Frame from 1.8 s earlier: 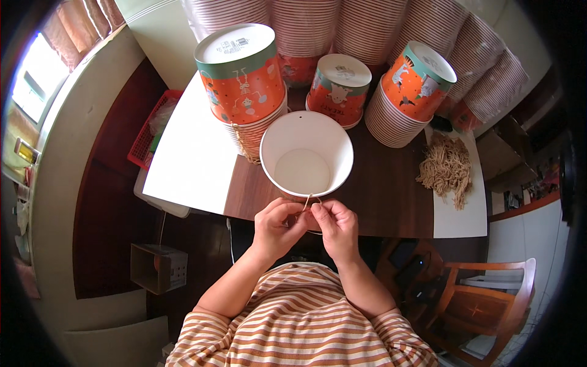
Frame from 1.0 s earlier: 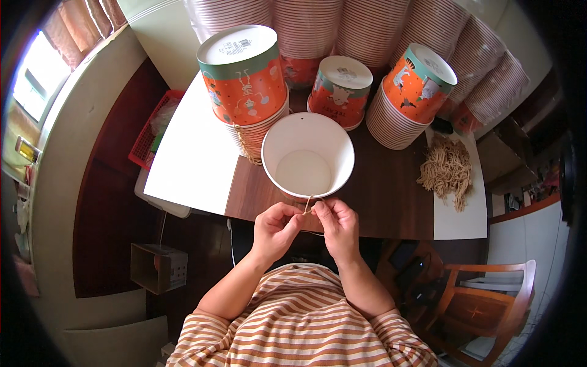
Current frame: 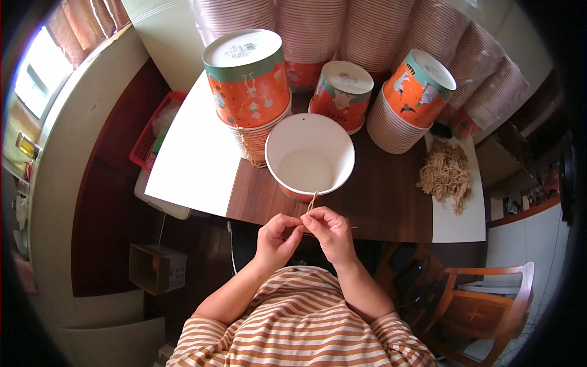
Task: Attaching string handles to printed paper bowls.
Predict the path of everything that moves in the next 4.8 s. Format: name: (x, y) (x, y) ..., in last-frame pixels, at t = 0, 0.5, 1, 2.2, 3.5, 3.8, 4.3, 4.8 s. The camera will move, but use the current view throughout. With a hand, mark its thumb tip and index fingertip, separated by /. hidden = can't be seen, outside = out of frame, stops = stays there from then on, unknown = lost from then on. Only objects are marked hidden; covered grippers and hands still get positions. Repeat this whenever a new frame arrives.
orange printed paper bowl: (309, 159) (310, 158) (314, 153) (346, 173) (363, 178) stops
tan twine string: (310, 207) (311, 218) (311, 215) (327, 231) (331, 249) (328, 225) (348, 227) (357, 228)
left hand: (302, 227)/(301, 225) (303, 230)/(302, 228) (305, 230)/(306, 227) (289, 259)/(295, 258) (309, 247)/(316, 258) (326, 257)/(328, 267) (315, 241)/(323, 251) (316, 251)/(321, 252)
right hand: (306, 218)/(303, 218) (314, 204)/(313, 205) (318, 189)/(320, 194) (386, 193)/(381, 192) (347, 255)/(350, 248) (318, 271)/(318, 232) (326, 252)/(327, 245) (327, 255)/(329, 249)

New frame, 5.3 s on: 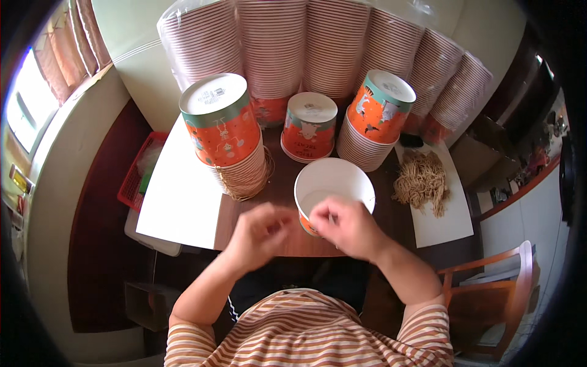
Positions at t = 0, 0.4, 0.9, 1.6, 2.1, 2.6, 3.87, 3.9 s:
orange printed paper bowl: (334, 189) (334, 189) (334, 189) (334, 189) (337, 201) (333, 201) (334, 194) (335, 193)
tan twine string: (336, 244) (347, 225) (347, 225) (347, 227) (353, 230) (303, 251) (357, 194) (358, 194)
left hand: (289, 227)/(291, 216) (286, 192)/(288, 186) (286, 192)/(291, 185) (288, 192)/(292, 184) (293, 204)/(292, 197) (291, 266)/(291, 266) (311, 242)/(311, 238) (310, 243)/(310, 239)
right hand: (313, 221)/(314, 220) (306, 186)/(309, 189) (303, 187)/(305, 189) (302, 187)/(305, 188) (301, 197)/(303, 196) (331, 249)/(328, 235) (315, 234)/(313, 228) (315, 234)/(312, 227)

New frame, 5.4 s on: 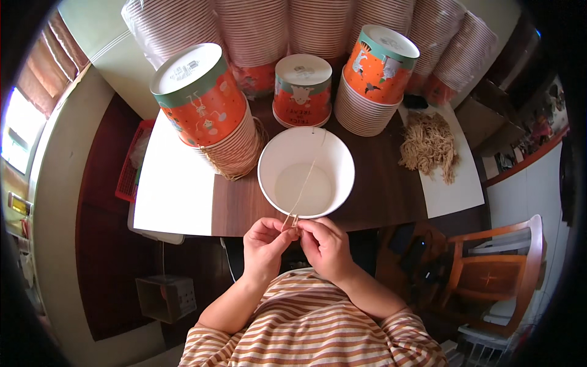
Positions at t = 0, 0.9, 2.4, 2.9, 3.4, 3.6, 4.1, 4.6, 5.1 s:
orange printed paper bowl: (305, 173) (279, 172) (278, 172) (275, 171) (270, 176) (272, 173) stops
tan twine string: (305, 183) (279, 185) (278, 184) (273, 184) (265, 187) stops
left hand: (290, 231)/(284, 227) (285, 233)/(283, 227) (291, 236)/(287, 229) (282, 232)/(282, 232) (279, 230)/(276, 227) (282, 230)/(280, 219) (285, 224)/(287, 219) stops
right hand: (304, 230)/(302, 222) (295, 219)/(289, 219) (298, 223)/(291, 222) (294, 219)/(285, 218) (297, 219)/(290, 217) (298, 219)/(293, 217) (300, 218)/(298, 217) (302, 212)/(299, 212) (297, 218)/(290, 217)

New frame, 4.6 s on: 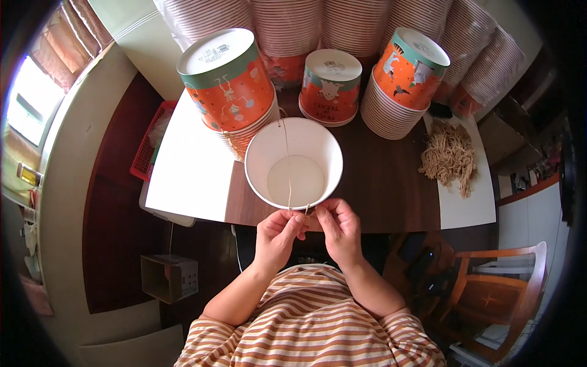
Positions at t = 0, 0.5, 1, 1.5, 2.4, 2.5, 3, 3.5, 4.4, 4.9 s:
right hand: (320, 208)/(316, 208) (314, 214)/(307, 212) (314, 213)/(307, 213) (314, 211)/(310, 215) (308, 213)/(302, 212) (308, 212)/(303, 212) (308, 210)/(305, 210) stops

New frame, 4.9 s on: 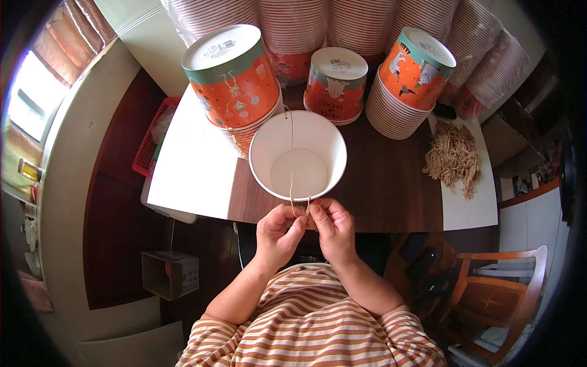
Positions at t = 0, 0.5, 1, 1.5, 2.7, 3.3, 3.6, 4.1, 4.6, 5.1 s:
left hand: (303, 217)/(303, 215) (300, 219)/(301, 216) (295, 223)/(294, 222) (297, 234)/(296, 234) (297, 234)/(296, 234) (291, 230)/(288, 220) (300, 221)/(301, 203) (303, 220)/(306, 212) stops
right hand: (313, 206)/(308, 206) (318, 209)/(310, 207) (303, 217)/(299, 216) (311, 199)/(308, 201) (313, 201)/(318, 204) (309, 208)/(310, 208) (316, 210)/(315, 209) (311, 203)/(312, 202) (314, 204)/(315, 202) (312, 198)/(313, 198)

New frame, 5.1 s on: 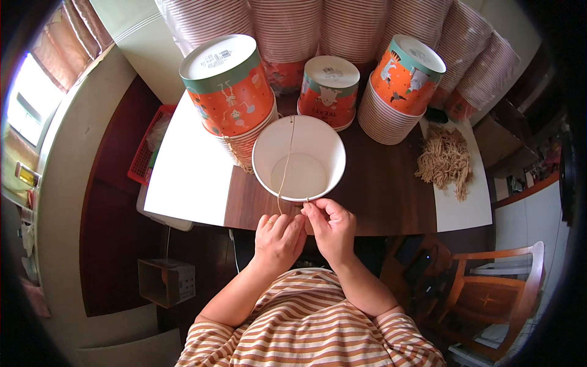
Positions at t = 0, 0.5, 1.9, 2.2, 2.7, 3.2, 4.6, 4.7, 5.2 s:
orange printed paper bowl: (299, 160) (299, 160) (332, 144) (328, 105) (300, 46) (228, 38) (212, 85) (212, 85) (217, 87)
tan twine string: (283, 177) (284, 177) (336, 234) (325, 190) (305, 140) (233, 108) (217, 142) stops
left hand: (301, 227)/(302, 217) (295, 227)/(297, 214) (267, 148)/(262, 118) (313, 191)/(309, 148) (320, 192)/(306, 154) (236, 162)/(227, 146) (241, 145)/(213, 123) stops
right hand: (307, 204)/(308, 204) (337, 182)/(345, 186) (409, 158)/(418, 125) (417, 125)/(424, 112) (388, 73)/(395, 60) (300, 20)/(295, 10) (232, 64)/(235, 56) (232, 65)/(235, 57) (233, 70)/(237, 62)

